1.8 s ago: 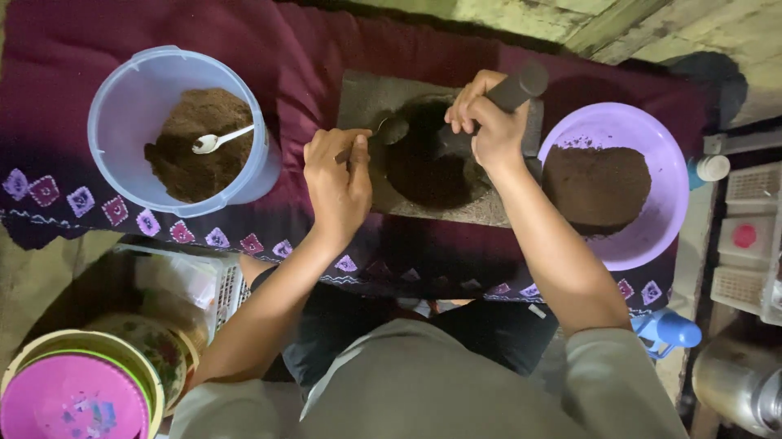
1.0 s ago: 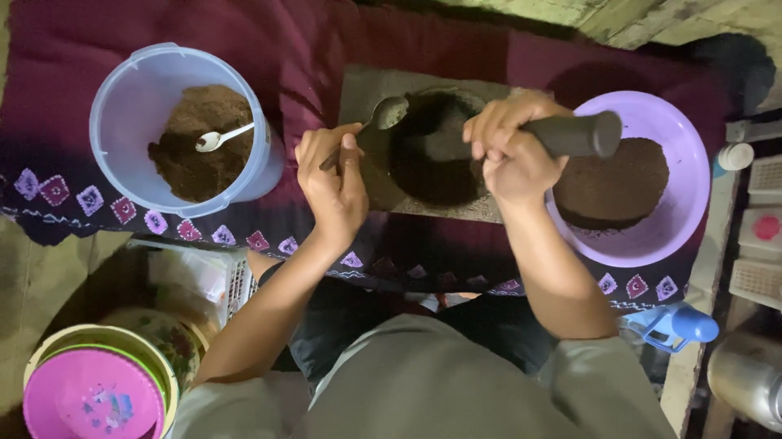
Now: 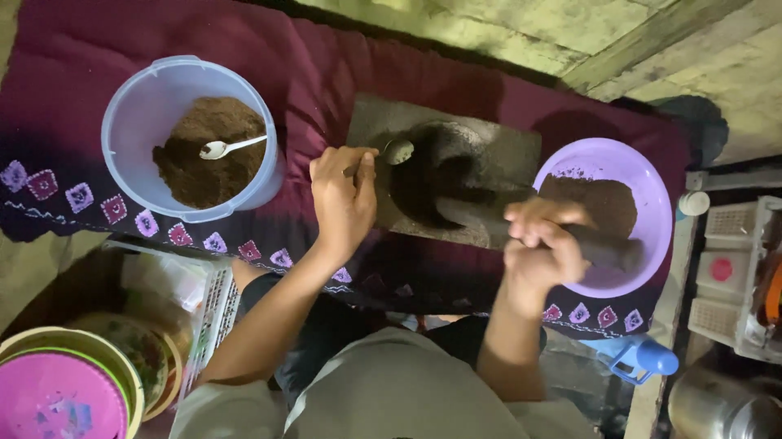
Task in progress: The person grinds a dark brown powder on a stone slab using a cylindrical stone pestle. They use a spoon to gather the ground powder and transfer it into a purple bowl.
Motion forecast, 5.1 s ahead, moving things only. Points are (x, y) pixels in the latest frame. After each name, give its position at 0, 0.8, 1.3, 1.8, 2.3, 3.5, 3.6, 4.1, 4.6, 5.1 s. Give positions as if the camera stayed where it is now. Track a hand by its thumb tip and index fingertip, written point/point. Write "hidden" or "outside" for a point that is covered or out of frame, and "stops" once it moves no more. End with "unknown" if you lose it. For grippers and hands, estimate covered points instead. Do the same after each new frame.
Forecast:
dark cylindrical stone pestle: (538, 232) (499, 210) (521, 188) (500, 192) (507, 206) (528, 202) (529, 195) (510, 207) (531, 227) (523, 230)
right hand: (542, 235)/(555, 231) (477, 206)/(484, 216) (516, 178)/(526, 187) (476, 186)/(485, 199) (487, 197)/(498, 211) (511, 194)/(520, 204) (512, 185)/(527, 195) (485, 198)/(495, 211) (518, 224)/(531, 236) (503, 221)/(515, 235)

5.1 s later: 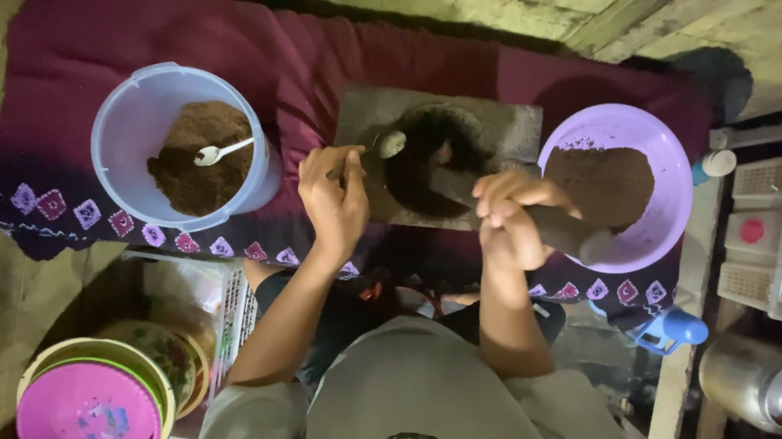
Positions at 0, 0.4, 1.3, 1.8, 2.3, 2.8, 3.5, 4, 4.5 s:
dark cylindrical stone pestle: (519, 215) (518, 188) (491, 180) (508, 185) (497, 206) (479, 217) (484, 191) (487, 183) (495, 150)
right hand: (497, 207)/(512, 221) (497, 178)/(510, 193) (460, 166)/(472, 186) (483, 177)/(497, 192) (466, 199)/(480, 213) (445, 201)/(454, 226) (447, 178)/(454, 198) (453, 174)/(462, 193) (465, 130)/(477, 159)

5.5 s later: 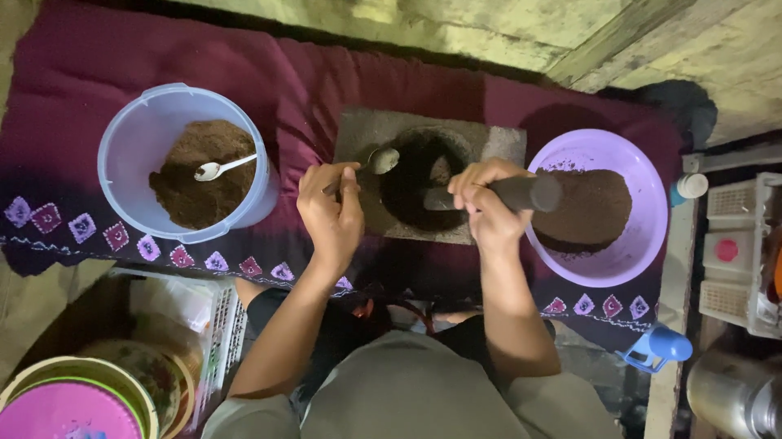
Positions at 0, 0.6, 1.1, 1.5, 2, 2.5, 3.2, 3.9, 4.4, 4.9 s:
dark cylindrical stone pestle: (492, 195) (524, 223) (495, 207) (472, 207) (488, 204) (495, 196) (488, 196) (486, 215) (484, 234) (507, 220)
right hand: (464, 194)/(474, 208) (511, 218)/(520, 229) (472, 201)/(485, 211) (441, 197)/(448, 217) (466, 197)/(474, 210) (474, 185)/(488, 197) (463, 190)/(473, 205) (460, 207)/(469, 225) (457, 230)/(470, 243) (492, 211)/(508, 219)

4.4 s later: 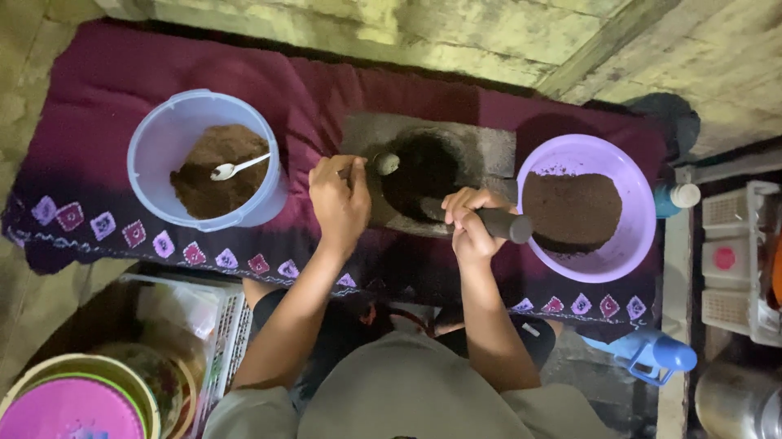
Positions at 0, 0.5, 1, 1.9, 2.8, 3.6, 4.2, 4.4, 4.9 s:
dark cylindrical stone pestle: (478, 218) (499, 207) (471, 198) (483, 184) (492, 184) (490, 187) (476, 192) (504, 210) (500, 210)
metal spoon: (365, 169) (365, 169) (362, 164) (359, 163) (360, 164) (371, 169) (373, 165) (404, 165) hidden
left hand: (354, 160)/(364, 165) (352, 161)/(362, 167) (350, 156)/(362, 163) (347, 156)/(359, 160) (347, 157)/(359, 162) (366, 161)/(374, 168) (369, 155)/(376, 163) (412, 168)/(414, 168) (415, 158)/(409, 161)
right hand: (453, 215)/(465, 227) (485, 200)/(501, 206) (445, 194)/(456, 206) (459, 177)/(466, 192) (479, 176)/(491, 180) (472, 175)/(478, 191) (452, 184)/(458, 200) (489, 208)/(495, 212) (487, 212)/(495, 215)

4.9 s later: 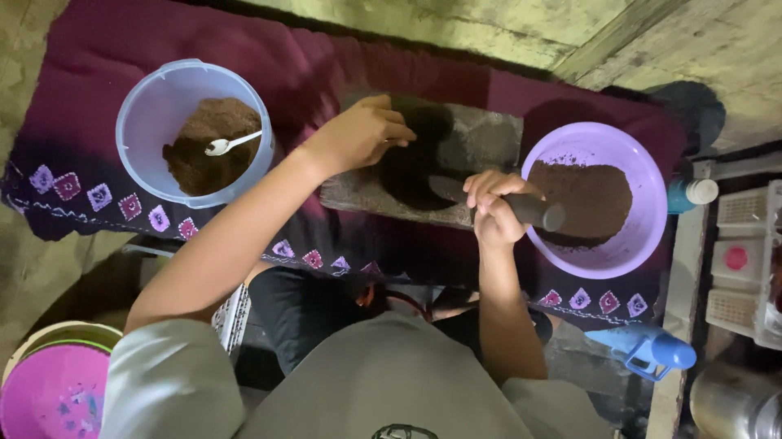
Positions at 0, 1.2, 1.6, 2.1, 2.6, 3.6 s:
dark cylindrical stone pestle: (497, 201) (498, 199) (496, 199) (497, 197) (496, 197) (590, 215)
left hand: (411, 142)/(406, 145) (405, 180)/(399, 187) (404, 177)/(397, 182) (407, 129)/(415, 136) (415, 143)/(426, 148) (419, 157)/(422, 169)
right hand: (483, 202)/(491, 207) (480, 198)/(485, 206) (480, 201)/(486, 205) (485, 194)/(492, 201) (486, 192)/(491, 198) (626, 219)/(622, 229)

